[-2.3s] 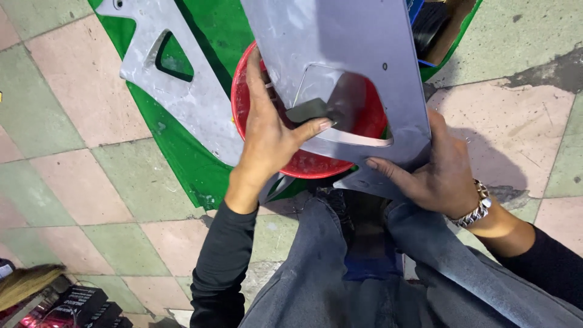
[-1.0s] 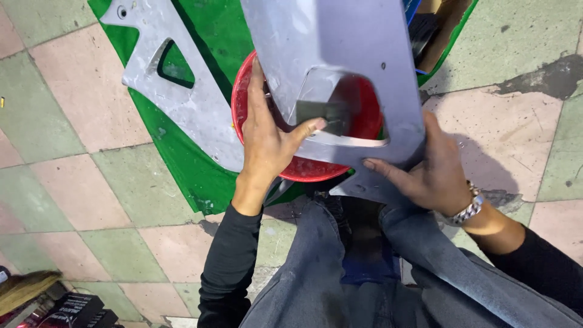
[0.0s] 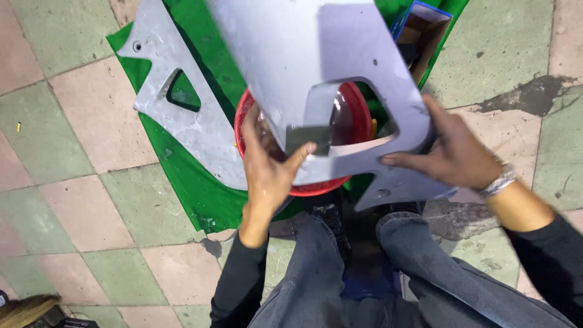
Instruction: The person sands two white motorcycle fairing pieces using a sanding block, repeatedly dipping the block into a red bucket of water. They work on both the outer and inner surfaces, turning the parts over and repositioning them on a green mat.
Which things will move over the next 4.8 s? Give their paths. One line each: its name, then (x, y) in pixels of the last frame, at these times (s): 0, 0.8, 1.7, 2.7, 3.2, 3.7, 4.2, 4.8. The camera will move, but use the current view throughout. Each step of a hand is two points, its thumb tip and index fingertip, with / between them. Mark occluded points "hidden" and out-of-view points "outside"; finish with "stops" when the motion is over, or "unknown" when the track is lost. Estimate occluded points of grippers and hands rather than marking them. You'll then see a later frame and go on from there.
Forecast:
white motorcycle fairing panel: (326, 62) (343, 61) (324, 75) (329, 89) (322, 97) (324, 106) (322, 105) (301, 106)
dark sanding pad: (307, 139) (310, 159) (237, 149) (266, 144) (282, 141) (256, 170) (253, 169) (272, 158)
left hand: (317, 149)/(257, 104) (313, 162)/(314, 159) (250, 149)/(249, 138) (304, 115)/(305, 120) (281, 146)/(291, 139) (273, 176)/(274, 161) (246, 177)/(246, 156) (268, 161)/(212, 138)
right hand: (391, 163)/(392, 104) (356, 177)/(351, 155) (399, 156)/(388, 156) (347, 173)/(365, 164) (356, 180)/(364, 168) (356, 189)/(372, 184) (356, 191)/(369, 175) (279, 212)/(263, 163)

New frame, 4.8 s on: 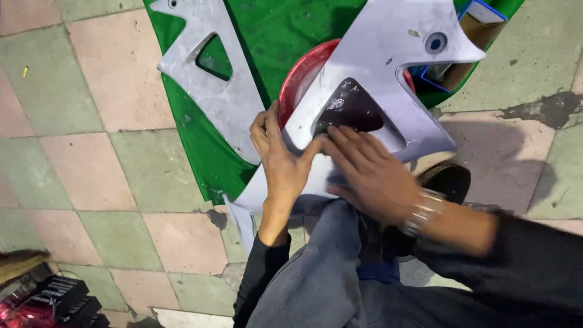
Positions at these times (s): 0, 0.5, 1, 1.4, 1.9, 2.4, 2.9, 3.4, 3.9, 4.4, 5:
white motorcycle fairing panel: (378, 87) (384, 83) (386, 89) (385, 91) stops
dark sanding pad: (333, 135) (345, 139) (348, 146) (345, 140) (345, 143) (350, 143) (347, 136) (348, 135) (351, 141) (346, 138) (354, 141)
left hand: (326, 138)/(277, 104) (304, 137)/(278, 130) (309, 139)/(285, 137) (308, 141)/(284, 134) (306, 141)/(287, 135) (306, 140)/(285, 135) (307, 140)/(286, 133) (306, 139)/(286, 134) (308, 143)/(285, 136) stops
right hand: (329, 189)/(325, 138) (310, 188)/(330, 142) (315, 195)/(331, 148) (308, 190)/(327, 139) (321, 189)/(329, 142) (328, 193)/(337, 147) (316, 184)/(327, 135) (305, 188)/(330, 139) (302, 184)/(331, 137) (304, 188)/(330, 144) (315, 179)/(335, 132)

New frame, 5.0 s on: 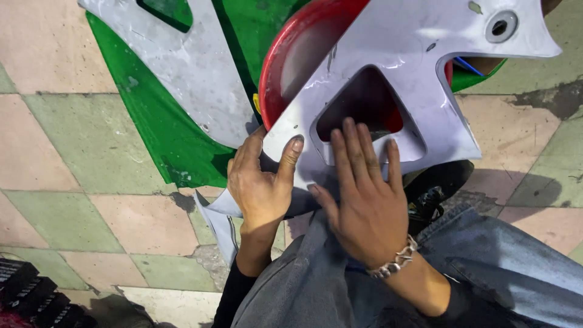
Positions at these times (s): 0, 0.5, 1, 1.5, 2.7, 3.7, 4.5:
dark sanding pad: (363, 141) (375, 148) (340, 151) (349, 152) (343, 147) (328, 148) (360, 170)
right hand: (312, 187)/(339, 128) (340, 205)/(357, 146) (345, 198)/(329, 137) (354, 200)/(334, 138) (338, 152)/(338, 133) (321, 135)/(330, 139) (371, 167)/(386, 155)

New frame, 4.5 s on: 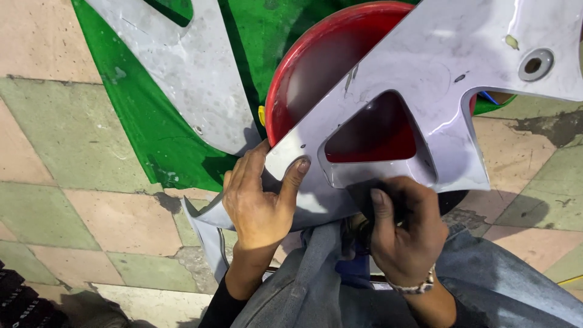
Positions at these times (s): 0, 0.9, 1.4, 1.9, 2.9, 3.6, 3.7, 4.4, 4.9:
dark sanding pad: (366, 196) (355, 173) (355, 170) (353, 177) (368, 188) (350, 182) (348, 183) (348, 181) (369, 187)
right hand: (378, 193)/(395, 183) (337, 171)/(345, 161) (333, 170)/(349, 163) (332, 161)/(346, 166) (351, 175)/(364, 184) (328, 171)/(347, 189) (328, 173)/(344, 183) (329, 172)/(346, 187) (347, 179)/(364, 179)

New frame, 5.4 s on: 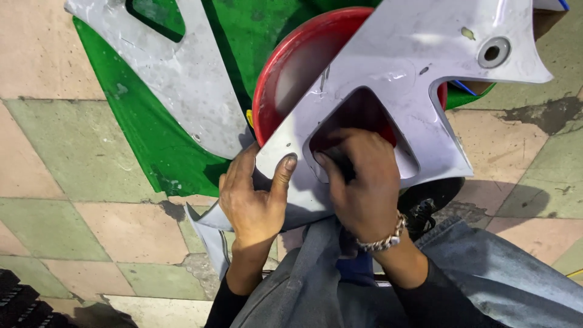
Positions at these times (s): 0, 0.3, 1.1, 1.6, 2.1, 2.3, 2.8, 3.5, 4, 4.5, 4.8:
white motorcycle fairing panel: (395, 93) (394, 94) (395, 93) (401, 96) (405, 96) (398, 95) (386, 88) (391, 87) (397, 85) (396, 84) (390, 78)
dark sanding pad: (337, 161) (335, 160) (372, 179) (355, 167) (361, 162) (358, 162) (351, 165) (340, 169) (326, 163) (325, 155) (320, 145)
left hand: (293, 160)/(263, 144) (292, 161)/(263, 144) (294, 162)/(263, 145) (318, 149)/(296, 114) (321, 161)/(318, 119) (303, 177)/(263, 135) (297, 175)/(283, 170) (296, 173)/(283, 172) (297, 171)/(283, 170) (294, 167)/(283, 158) (296, 166)/(283, 155)
right hand: (319, 161)/(330, 154) (319, 164)/(330, 154) (351, 172)/(370, 169) (356, 171)/(364, 165) (364, 164)/(371, 160) (359, 162)/(372, 156) (335, 124)/(331, 126) (335, 176)/(340, 168) (313, 177)/(319, 154) (296, 182)/(319, 144) (293, 182)/(316, 135)

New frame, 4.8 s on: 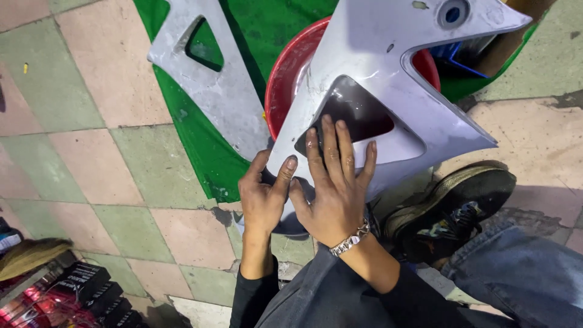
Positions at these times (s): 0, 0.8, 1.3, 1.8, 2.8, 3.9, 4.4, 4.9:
white motorcycle fairing panel: (375, 79) (369, 69) (360, 62) (365, 47) (398, 71) (396, 73) (400, 74) (388, 63)
dark sanding pad: (314, 141) (318, 132) (301, 144) (297, 137) (323, 151) (323, 160) (322, 149) (337, 165)
left hand: (296, 162)/(287, 153) (292, 150)/(281, 145) (281, 151)/(271, 143) (277, 151)/(261, 139) (302, 159)/(292, 152) (299, 157)/(291, 154) (303, 160)/(293, 154) (300, 157)/(292, 148)
right hand: (293, 176)/(308, 131) (298, 179)/(310, 129) (290, 183)/(297, 133) (291, 191)/(292, 140) (309, 202)/(315, 155) (309, 219)/(314, 162) (305, 209)/(310, 150) (325, 217)/(317, 166)

